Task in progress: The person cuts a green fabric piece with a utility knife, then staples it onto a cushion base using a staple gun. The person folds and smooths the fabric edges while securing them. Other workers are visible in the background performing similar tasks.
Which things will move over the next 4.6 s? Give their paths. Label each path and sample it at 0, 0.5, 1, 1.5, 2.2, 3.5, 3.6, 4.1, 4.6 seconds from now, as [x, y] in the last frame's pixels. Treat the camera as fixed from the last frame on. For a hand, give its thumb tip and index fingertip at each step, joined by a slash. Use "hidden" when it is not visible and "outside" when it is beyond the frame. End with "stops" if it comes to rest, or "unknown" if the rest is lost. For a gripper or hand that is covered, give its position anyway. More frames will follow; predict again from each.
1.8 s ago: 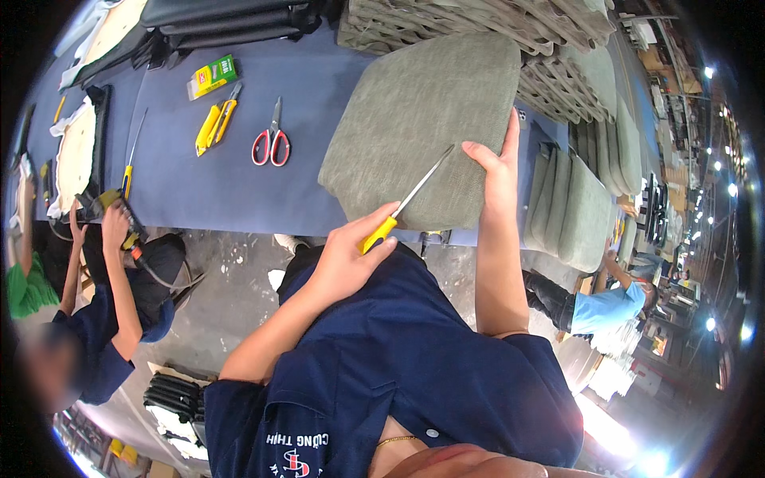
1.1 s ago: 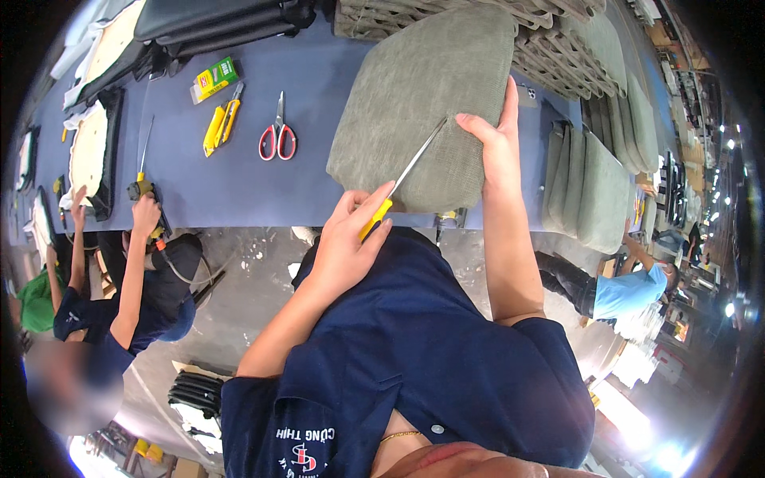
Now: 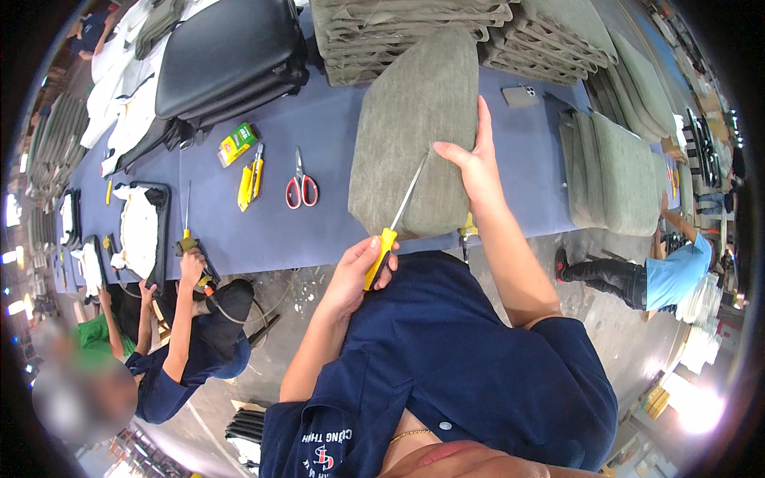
green fabric-covered seat cushion: [416, 134] [408, 134] [409, 134] [409, 142] [422, 148] [422, 148] [421, 147] [413, 139] [390, 139]
yellow-handled screwdriver: [394, 223] [388, 221] [383, 216] [289, 286] [370, 210] [368, 209] [368, 209] [379, 213] [369, 212]
left hand: [376, 237]/[397, 248] [365, 233]/[388, 247] [364, 226]/[387, 246] [291, 263]/[296, 260] [360, 241]/[350, 219] [350, 238]/[351, 214] [349, 240]/[350, 215] [363, 237]/[367, 223] [349, 229]/[364, 220]
right hand: [435, 148]/[476, 99] [426, 145]/[469, 95] [427, 143]/[469, 95] [436, 143]/[474, 101] [463, 156]/[494, 114] [461, 153]/[493, 113] [460, 152]/[492, 112] [453, 141]/[487, 105] [424, 124]/[458, 86]

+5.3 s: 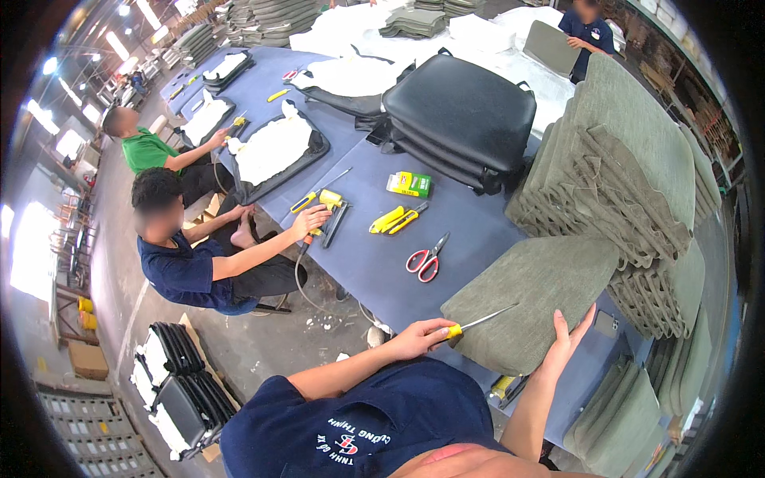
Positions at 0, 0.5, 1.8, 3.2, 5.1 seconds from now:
green fabric-covered seat cushion: [531, 301] [530, 301] [537, 316] stops
left hand: [449, 332]/[457, 328] [453, 333]/[459, 331] [449, 343]/[457, 323] [452, 349]/[461, 334] [443, 350]/[449, 329]
right hand: [560, 312]/[592, 302] [559, 310]/[589, 299] [563, 344]/[592, 335] stops

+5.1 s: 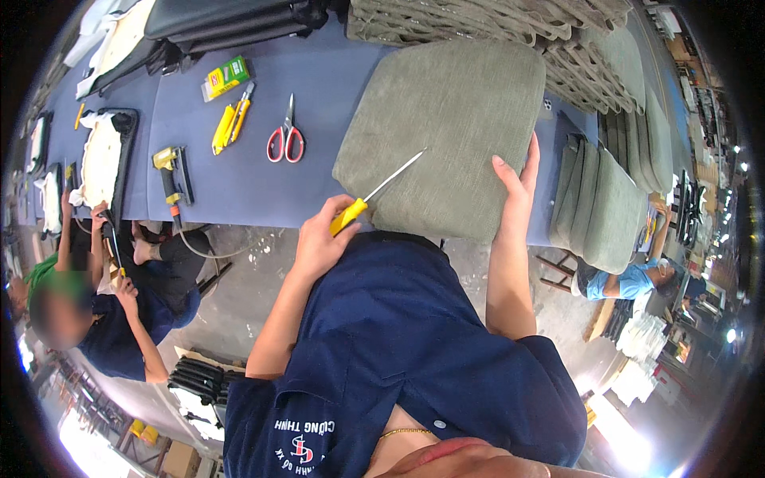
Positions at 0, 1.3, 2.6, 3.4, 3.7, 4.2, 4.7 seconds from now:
green fabric-covered seat cushion: [443, 136] [445, 160] [437, 161] [435, 162] stops
yellow-handled screwdriver: [373, 194] [364, 202] [444, 162] [445, 162] [444, 162] [441, 163] [426, 177]
left hand: [357, 227]/[347, 200] [357, 224]/[344, 214] [448, 186]/[430, 167] [448, 187]/[431, 167] [447, 186]/[430, 167] [444, 185]/[427, 167] [418, 196]/[414, 182]
right hand: [496, 158]/[527, 133] [496, 190]/[521, 186] [453, 191]/[499, 176] stops

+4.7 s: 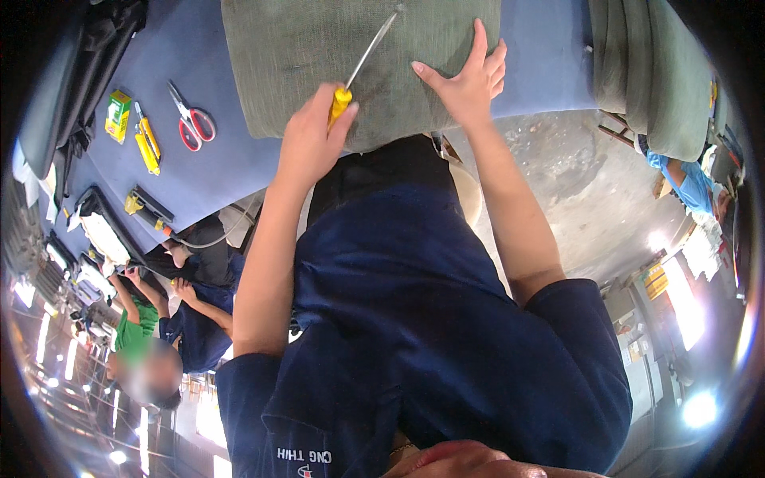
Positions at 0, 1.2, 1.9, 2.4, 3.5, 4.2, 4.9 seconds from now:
green fabric-covered seat cushion: [362, 42] [363, 39] [360, 35] [366, 28] [365, 26] [306, 44] [280, 63]
yellow-handled screwdriver: [355, 74] [360, 113] [270, 145] [287, 138] [314, 46] [345, 99] [259, 112]
left hand: [353, 108]/[342, 89] [352, 136]/[347, 121] [299, 148]/[289, 131] [318, 141]/[312, 121] [342, 78]/[330, 78] [367, 133]/[346, 114] [282, 134]/[267, 115]
right hand: [413, 71]/[480, 25] [410, 71]/[476, 22] [409, 66]/[429, 38] [472, 35]/[506, 30] [469, 42]/[501, 37] [466, 56]/[499, 15] [365, 81]/outside

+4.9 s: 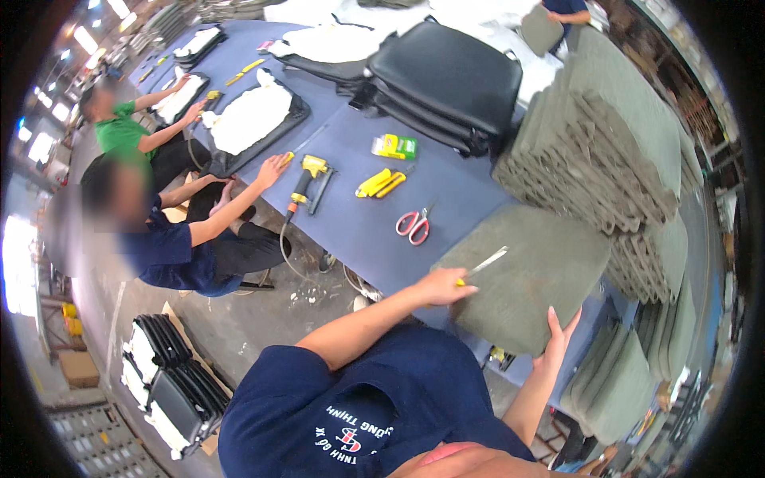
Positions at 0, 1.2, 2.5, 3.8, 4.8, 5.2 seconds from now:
yellow-handled screwdriver: [470, 274] [438, 266] [440, 274] [444, 278] [446, 284] [428, 279]
left hand: [470, 292]/[463, 277] [422, 277]/[431, 263] [425, 284]/[431, 272] [434, 289]/[438, 278] [438, 294]/[439, 288] [423, 289]/[424, 277]
right hand: [552, 307]/[576, 299] [547, 324]/[572, 316] stops

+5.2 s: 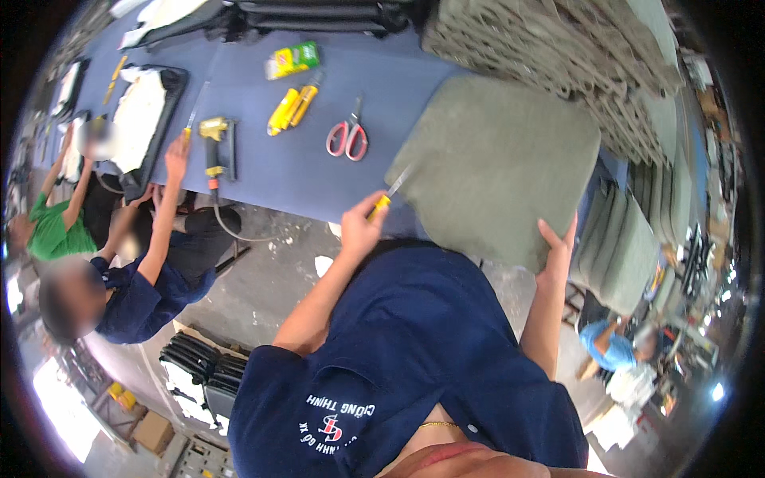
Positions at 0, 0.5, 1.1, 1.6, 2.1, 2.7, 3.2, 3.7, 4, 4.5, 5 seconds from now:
green fabric-covered seat cushion: [496, 167] [498, 172] [499, 172] [499, 173] [499, 175] [498, 165] [502, 167] [496, 166] [502, 171] [425, 176] [408, 204]
yellow-handled screwdriver: [388, 195] [405, 193] [405, 188] [409, 197] [412, 199] [405, 195] [312, 183] [315, 162] [327, 145] [329, 184] hidden
left hand: [387, 209]/[384, 194] [397, 210]/[395, 196] [395, 204]/[394, 189] [398, 207]/[404, 198] [400, 212]/[406, 210] [389, 197]/[407, 205] [333, 198]/[327, 195] [333, 177]/[320, 175] [345, 156]/[319, 143] [300, 126]/[328, 119] [274, 111]/[302, 100]
right hand: [540, 225]/[569, 206] [542, 226]/[566, 207] [542, 226]/[565, 207] [543, 225]/[566, 207] [541, 228]/[566, 209] [538, 223]/[565, 205] [542, 220]/[565, 201] [537, 216]/[561, 193] [527, 225]/[564, 192] [510, 257]/[518, 210] [497, 253]/[509, 209]

